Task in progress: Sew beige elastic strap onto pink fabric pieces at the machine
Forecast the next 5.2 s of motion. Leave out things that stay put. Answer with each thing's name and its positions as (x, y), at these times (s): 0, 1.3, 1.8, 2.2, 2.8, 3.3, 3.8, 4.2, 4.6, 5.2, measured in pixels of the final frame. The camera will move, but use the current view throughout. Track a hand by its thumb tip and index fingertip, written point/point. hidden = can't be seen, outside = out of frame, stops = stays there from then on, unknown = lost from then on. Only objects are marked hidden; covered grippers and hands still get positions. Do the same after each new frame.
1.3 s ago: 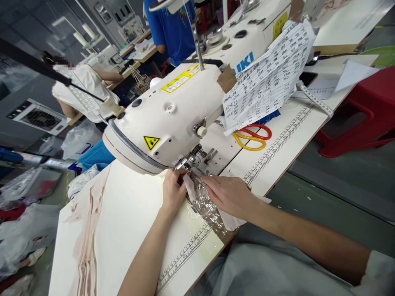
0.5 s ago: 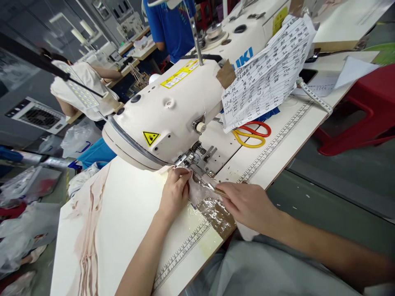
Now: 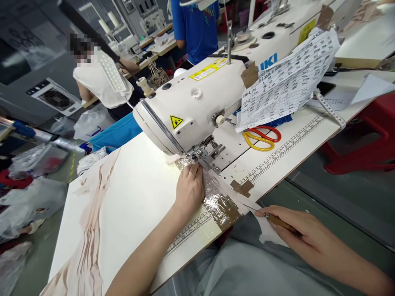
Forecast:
wooden-handled awl: (272, 218) (246, 199) (237, 192) (232, 187) (224, 182) (217, 185) (205, 207) (213, 174) (212, 172) (209, 171)
pale pink fabric piece: (231, 196) (232, 199) (229, 199) (226, 198) (222, 198) (214, 197) (210, 183) (205, 187) stops
left hand: (209, 174)/(213, 166) (205, 173)/(212, 164) (203, 172)/(214, 164) (205, 172)/(214, 168) (206, 175)/(212, 167) (206, 174)/(208, 162) (204, 162)/(205, 165) (202, 163)/(203, 166) (201, 164)/(204, 164) (199, 165)/(202, 163)
right hand: (280, 219)/(265, 214) (256, 201)/(250, 204) (249, 194)/(245, 200) (244, 189)/(237, 190) (236, 184)/(228, 182) (231, 185)/(221, 181) (219, 205)/(209, 199) (227, 176)/(222, 169) (225, 175)/(219, 168) (223, 174)/(218, 169)

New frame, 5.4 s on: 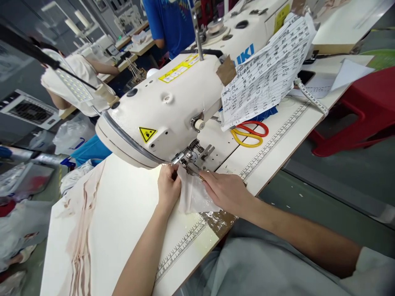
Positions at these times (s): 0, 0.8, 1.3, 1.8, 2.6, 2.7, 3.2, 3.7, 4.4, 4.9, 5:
wooden-handled awl: (200, 176) (228, 201) (237, 209) (235, 212) (228, 205) (226, 205) (218, 196) (210, 188) (229, 206) (233, 203) (240, 196)
pale pink fabric piece: (194, 193) (213, 206) (215, 207) (215, 206) (214, 202) (214, 202) (211, 199) (203, 197) (206, 194) (208, 195) (210, 194)
left hand: (190, 169)/(190, 170) (193, 177)/(202, 171) (203, 182)/(205, 170) (204, 180)/(202, 169) (209, 186)/(206, 171) (210, 186)/(207, 172) (209, 188)/(207, 172) (200, 181)/(199, 167) (200, 188)/(205, 172) (212, 188)/(209, 174) (211, 188)/(209, 174)
right hand: (214, 180)/(210, 174) (242, 202)/(236, 202) (259, 210)/(243, 200) (259, 212)/(241, 208) (249, 205)/(240, 208) (247, 204)/(239, 207) (238, 195)/(230, 198) (230, 188)/(225, 190) (246, 202)/(239, 204) (248, 199)/(244, 203) (250, 193)/(248, 196)

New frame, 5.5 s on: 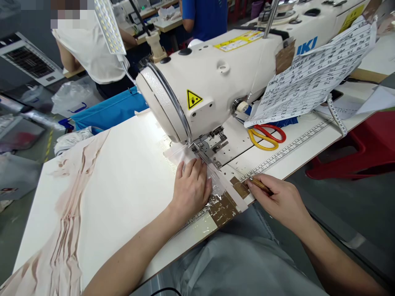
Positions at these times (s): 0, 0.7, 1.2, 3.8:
wooden-handled awl: (254, 181) (253, 181) (254, 175) (211, 183)
pale pink fabric piece: (210, 174) (186, 160) (178, 155) (157, 139)
left hand: (219, 176)/(216, 163) (216, 179)/(215, 163) (217, 177)/(215, 162) (54, 275)/(64, 270)
right hand: (260, 181)/(264, 189) (259, 181)/(265, 191) (266, 180)/(258, 167) (215, 188)/(212, 175)

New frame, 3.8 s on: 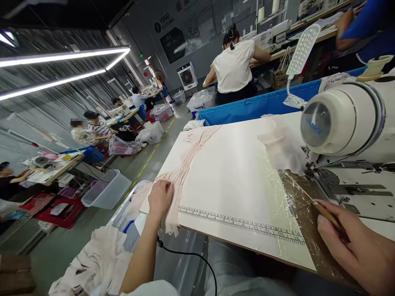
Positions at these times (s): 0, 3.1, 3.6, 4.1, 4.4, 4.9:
wooden-handled awl: (321, 210) hidden hidden outside outside outside
pale pink fabric piece: (170, 193) (361, 271) (348, 247) (343, 229) stops
left hand: (178, 182)/(179, 183) (334, 209)/(332, 193) (335, 210)/(333, 194) (339, 211)/(331, 193) (338, 209)/(331, 192) (324, 195)/(323, 185)

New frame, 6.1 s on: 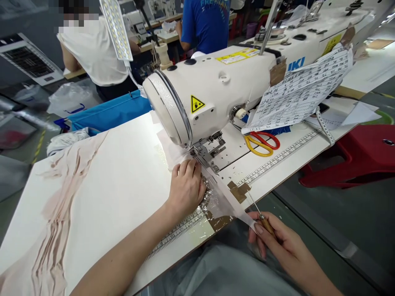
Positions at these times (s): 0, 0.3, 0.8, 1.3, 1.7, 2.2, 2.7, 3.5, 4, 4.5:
wooden-handled awl: (263, 219) (266, 218) (273, 218) (233, 254) (217, 171) (206, 167) (207, 166) (215, 176) (276, 229) (273, 217)
pale pink fabric piece: (219, 193) (221, 192) (228, 196) (208, 206) (209, 185) (206, 187) (206, 186) (211, 189) (228, 196) (230, 197)
left hand: (211, 175)/(210, 162) (212, 176)/(211, 163) (208, 173)/(209, 162) (199, 158)/(202, 161) (201, 157)/(201, 161) (201, 159)/(200, 158) (196, 159)/(196, 161) (200, 164)/(208, 163) (205, 168)/(210, 162) (203, 175)/(211, 163)
right hand: (263, 219)/(254, 215) (267, 218)/(259, 214) (273, 218)/(261, 211) (249, 249)/(218, 237) (232, 176)/(224, 170) (221, 172)/(215, 165) (221, 172)/(215, 166) (232, 183)/(223, 177) (285, 232)/(272, 223) (276, 218)/(265, 212)

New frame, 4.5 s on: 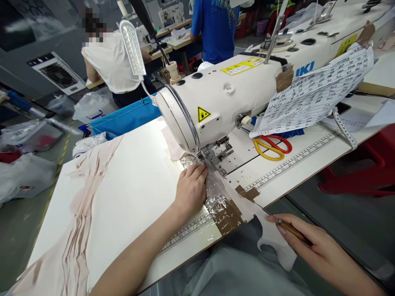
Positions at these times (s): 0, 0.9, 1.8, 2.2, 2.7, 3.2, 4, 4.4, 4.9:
wooden-handled awl: (283, 224) (262, 213) (242, 193) (236, 188) (229, 183) (221, 193) (224, 175) (216, 171) (215, 170)
pale pink fabric piece: (238, 201) (236, 201) (231, 199) (225, 199) (221, 198) (212, 200) (208, 184) (202, 181) (201, 181)
left hand: (210, 178)/(219, 167) (209, 175)/(217, 165) (207, 171)/(216, 165) (206, 171)/(215, 163) (209, 172)/(215, 164) (211, 171)/(214, 163) (205, 162)/(209, 163) stops
right hand: (286, 225)/(274, 218) (267, 214)/(259, 213) (254, 196)/(248, 197) (247, 190)/(240, 189) (242, 186)/(235, 185) (235, 195)/(222, 190) (237, 180)/(234, 173) (228, 177)/(224, 172) (227, 176)/(223, 172)

